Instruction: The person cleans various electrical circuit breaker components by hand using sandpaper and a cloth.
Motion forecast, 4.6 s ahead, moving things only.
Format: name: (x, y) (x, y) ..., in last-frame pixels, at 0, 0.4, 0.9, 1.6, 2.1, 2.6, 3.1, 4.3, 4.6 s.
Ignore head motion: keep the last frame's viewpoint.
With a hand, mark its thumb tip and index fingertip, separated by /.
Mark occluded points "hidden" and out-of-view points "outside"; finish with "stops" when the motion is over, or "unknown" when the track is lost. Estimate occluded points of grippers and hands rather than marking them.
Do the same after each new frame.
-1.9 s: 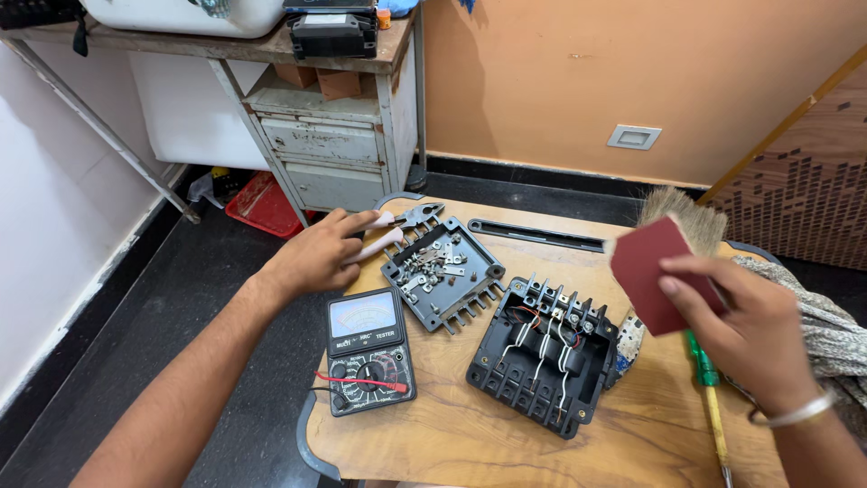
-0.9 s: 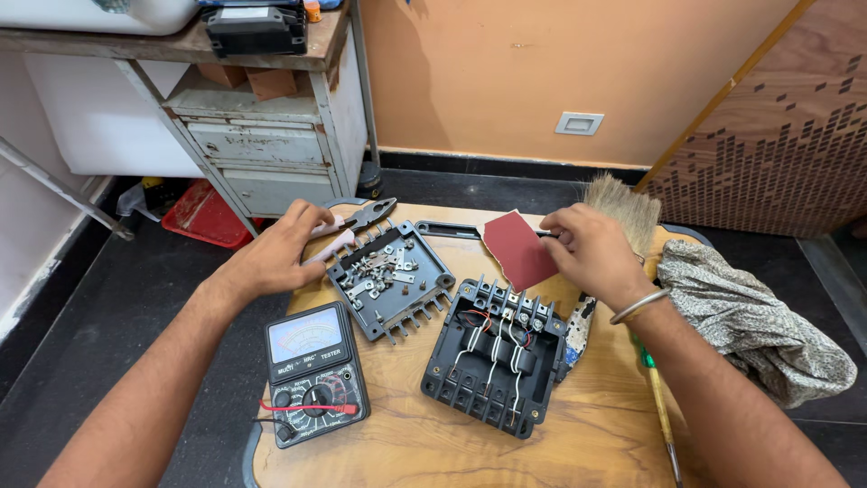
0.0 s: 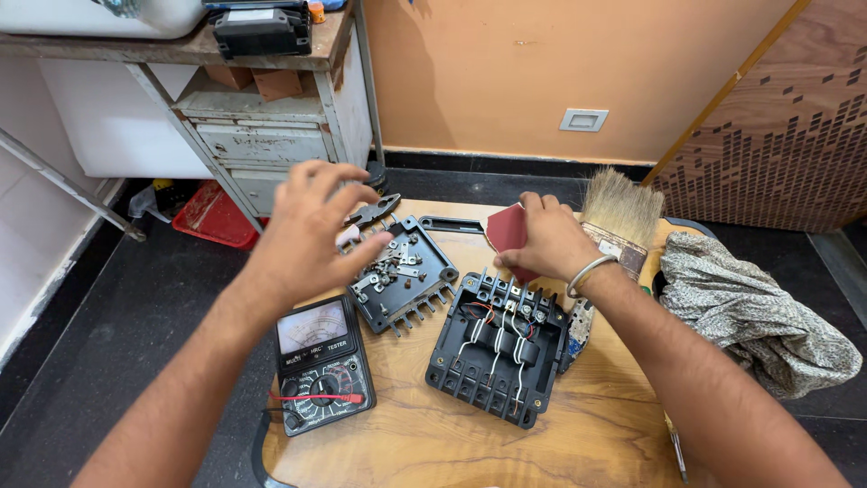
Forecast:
red sandpaper sheet: (511, 239) (508, 241) (510, 240) (533, 238) (544, 248) stops
black circuit breaker body with wires: (499, 348) (499, 348) (513, 357) (520, 346) stops
green-handled screwdriver: (673, 436) (673, 436) (673, 436) (673, 436) (673, 436) (669, 393) (743, 374) (618, 389) (620, 373)
left hand: (384, 244)/(369, 204) (476, 375)/(471, 273) (455, 413)/(535, 297) (488, 410)/(514, 257) (342, 229)/(337, 209) (386, 274)/(394, 264) (419, 275)/(413, 269) (532, 359)/(541, 371) (532, 373)/(532, 366)
right hand: (501, 265)/(528, 201) (506, 261)/(534, 198) (504, 258)/(532, 195) (523, 249)/(555, 195) (675, 343)/(688, 328) (664, 392)/(677, 394) (711, 357)/(723, 344) (553, 374)/(553, 357) (555, 376)/(563, 365)

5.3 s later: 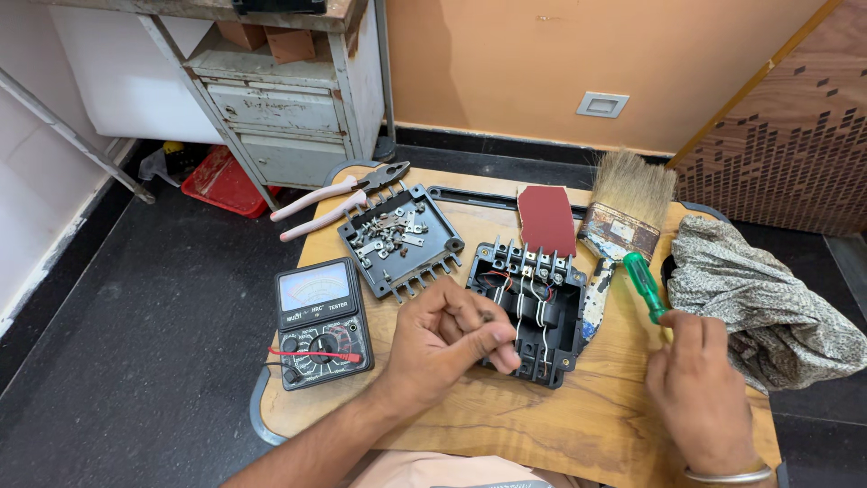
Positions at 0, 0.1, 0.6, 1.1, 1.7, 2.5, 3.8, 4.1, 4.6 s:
red sandpaper sheet: (546, 218) (546, 218) (546, 218) (535, 215) (619, 240) (692, 286) (559, 340) (541, 337) (506, 333)
black circuit breaker body with wires: (524, 312) (524, 312) (524, 312) (524, 312) (519, 307) (529, 250) (526, 213) stops
green-handled screwdriver: (665, 325) (657, 336) (633, 329) stops
left hand: (497, 327)/(476, 325) (491, 327)/(465, 326) (473, 309)/(494, 313) (463, 304)/(479, 303) (486, 318)/(441, 341) (482, 264)/(468, 275) (534, 313)/(533, 280) (510, 321)/(491, 280) (489, 341)/(489, 314)
right hand: (663, 350)/(671, 319) (660, 351)/(669, 321) (621, 284)/(625, 267) (532, 245)/(519, 173) (588, 261)/(635, 182) (647, 304)/(709, 242) (566, 355)/(578, 327) (565, 328)/(564, 300) (522, 331)/(542, 306)

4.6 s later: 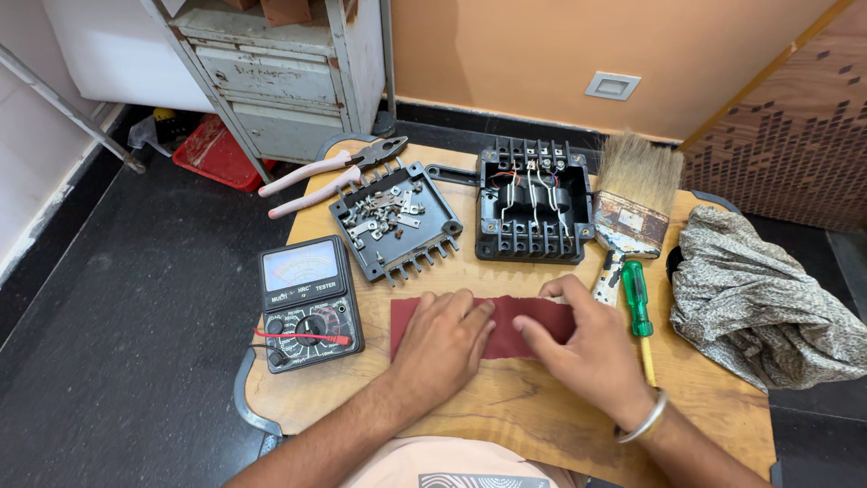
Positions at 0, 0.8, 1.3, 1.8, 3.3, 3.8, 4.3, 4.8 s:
red sandpaper sheet: (508, 327) (510, 341) (516, 350) (527, 359) (598, 343) (655, 193) (626, 214) (626, 214)
smaller red sandpaper piece: hidden hidden hidden (434, 316) (481, 346) (489, 338) (528, 340) (585, 267)
left hand: (488, 332)/(489, 304) (476, 326)/(484, 306) (480, 323)/(487, 306) (481, 327)/(487, 308) (486, 362)/(462, 309) (500, 339)/(467, 349) (529, 326)/(529, 339) (498, 321)/(481, 290)
right hand: (523, 323)/(545, 298) (550, 331)/(558, 323) (552, 348)/(563, 345) (563, 361)/(567, 357) (631, 363)/(648, 340) (688, 192)/(709, 176) (612, 284)/(604, 265) (604, 294)/(623, 284)

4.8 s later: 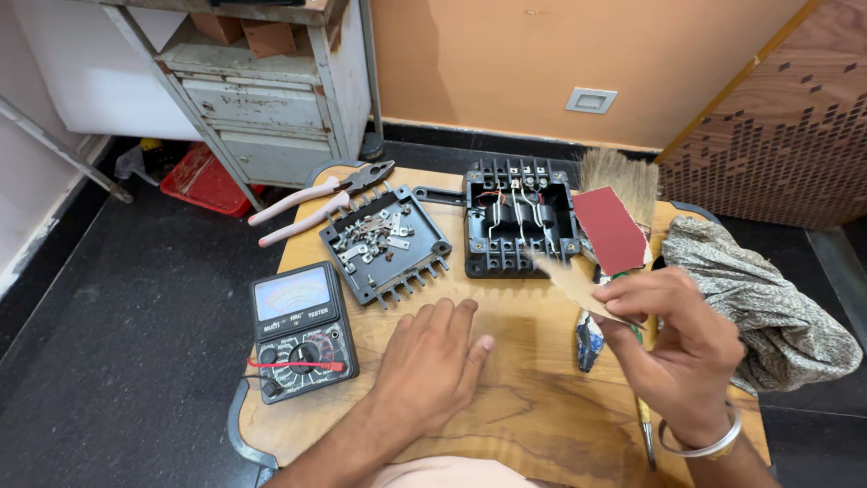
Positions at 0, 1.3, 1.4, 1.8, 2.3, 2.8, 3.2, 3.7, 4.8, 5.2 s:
smaller red sandpaper piece: (574, 286) (517, 320) (514, 327) (509, 333) (513, 329) (508, 326) stops
left hand: (491, 342)/(473, 310) (487, 373)/(496, 345) (483, 377)/(493, 356) (501, 383)/(491, 364) (499, 343)/(477, 337) (500, 336)/(485, 307) (498, 333)/(494, 304) (499, 336)/(491, 313) stops
right hand: (594, 312)/(612, 303) (529, 358)/(543, 355) (528, 378)/(535, 367) (529, 380)/(532, 365) (518, 332)/(523, 307) (516, 328)/(517, 298) (521, 323)/(519, 293) (516, 320)/(524, 299) (515, 342)/(519, 312) (523, 343)/(520, 311)

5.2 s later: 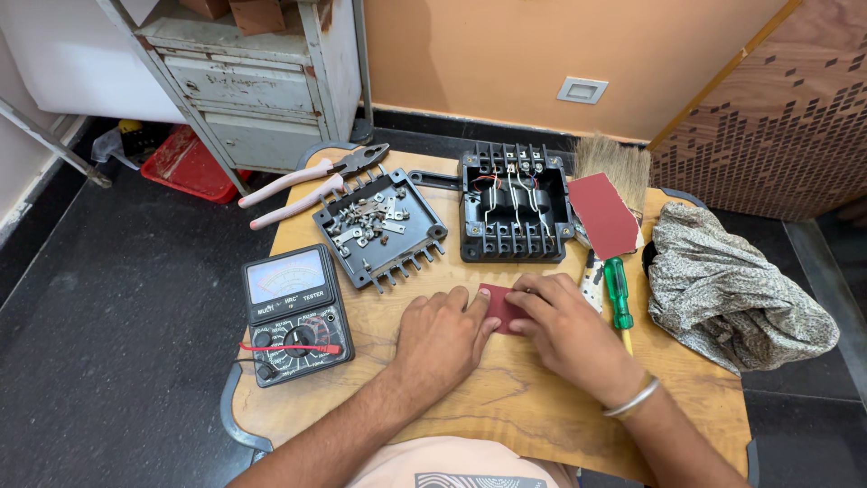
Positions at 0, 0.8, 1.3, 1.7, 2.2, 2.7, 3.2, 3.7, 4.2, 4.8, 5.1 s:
smaller red sandpaper piece: (503, 308) (498, 306) (538, 329) (543, 323) (557, 326) (577, 326) (566, 348) (563, 355) (555, 352) (544, 347) (535, 342)
left hand: (494, 326)/(481, 299) (480, 337)/(478, 295) (511, 329)/(496, 329) (529, 349)/(509, 329) (542, 364)/(521, 345) (554, 367)/(562, 288) (533, 370)/(543, 335) (555, 390)/(557, 336) (545, 370)/(533, 359) (544, 353)/(547, 364) (532, 348)/(552, 351)
right hand: (516, 327)/(513, 296) (521, 334)/(517, 307) (558, 332)/(589, 298) (558, 340)/(566, 306) (564, 360)/(577, 312) (578, 355)/(604, 318) (574, 369)/(613, 311) (578, 378)/(607, 324) (581, 355)/(595, 310) (568, 346)/(567, 324) (566, 347)/(568, 330)

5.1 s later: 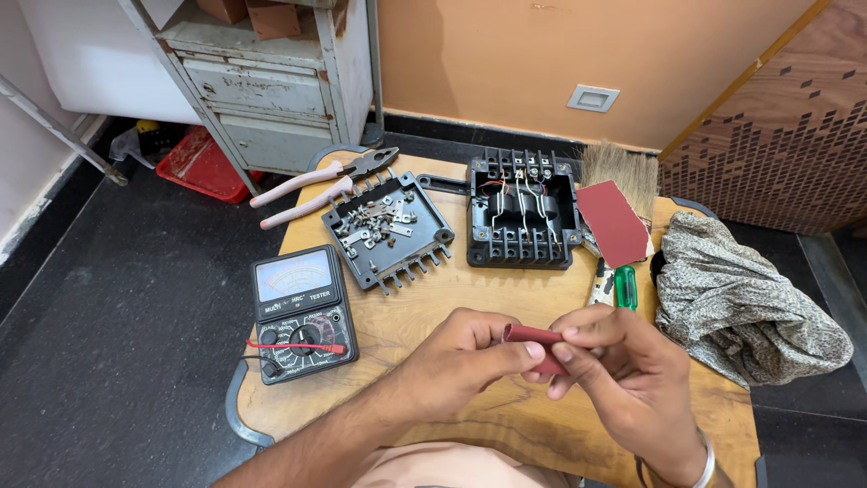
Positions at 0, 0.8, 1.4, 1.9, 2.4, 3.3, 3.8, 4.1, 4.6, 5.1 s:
smaller red sandpaper piece: (539, 346) (536, 365) (544, 349) (567, 339) (567, 344) (550, 332) (559, 333) (573, 338) (567, 339) (580, 345)
small metal contact piece: hidden hidden (476, 355) (483, 339) (490, 324) (520, 340) (527, 341) (514, 326) (545, 331) (563, 332)
left hand: (536, 351)/(556, 355) (538, 352)/(533, 392) (535, 366)/(528, 372) (543, 340)/(549, 351) (476, 303)/(509, 277) (501, 318)/(503, 271) (521, 347)/(529, 338) (506, 330)/(517, 324) (536, 327)/(545, 323) (555, 324)/(558, 328)
right hand: (570, 352)/(572, 334) (560, 362)/(556, 349) (565, 362)/(556, 330) (581, 349)/(583, 310) (572, 346)/(595, 292) (528, 351)/(532, 319) (536, 359)/(541, 328) (576, 343)/(599, 309) (584, 320)/(584, 292) (600, 326)/(595, 300)

